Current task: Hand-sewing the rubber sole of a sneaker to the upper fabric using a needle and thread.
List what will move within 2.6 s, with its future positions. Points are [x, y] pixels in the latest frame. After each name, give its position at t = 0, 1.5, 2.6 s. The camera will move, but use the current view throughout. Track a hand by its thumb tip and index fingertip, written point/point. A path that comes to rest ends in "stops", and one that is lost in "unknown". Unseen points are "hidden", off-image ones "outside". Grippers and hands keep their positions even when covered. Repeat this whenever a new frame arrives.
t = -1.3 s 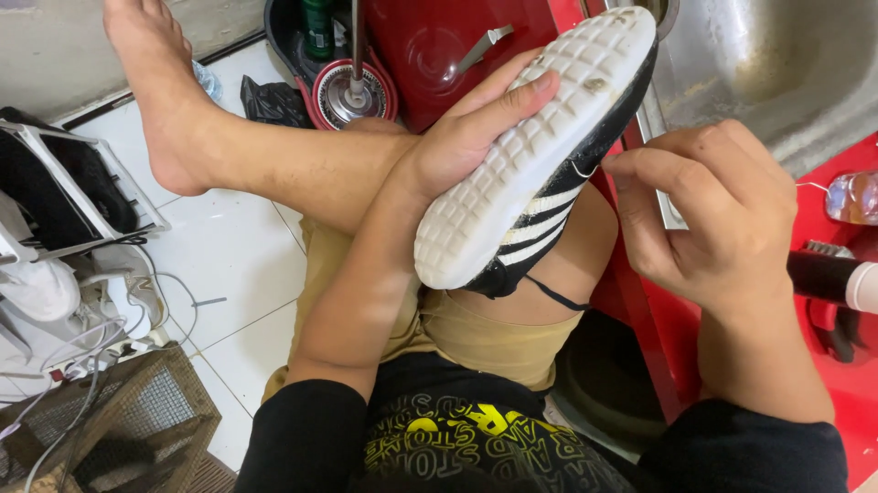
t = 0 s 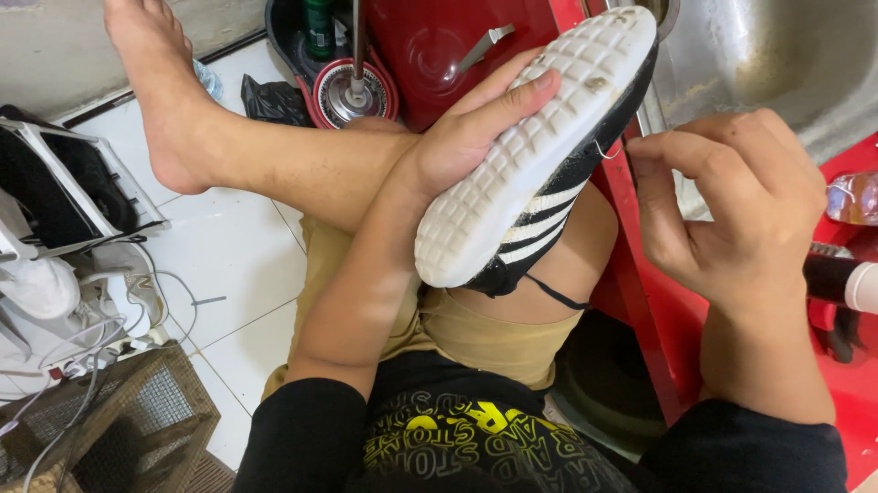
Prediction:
needle with white thread: [616, 151] [569, 185] [563, 182]
right hand: [649, 131]/[640, 147] [597, 175]/[590, 177] [615, 184]/[583, 182]

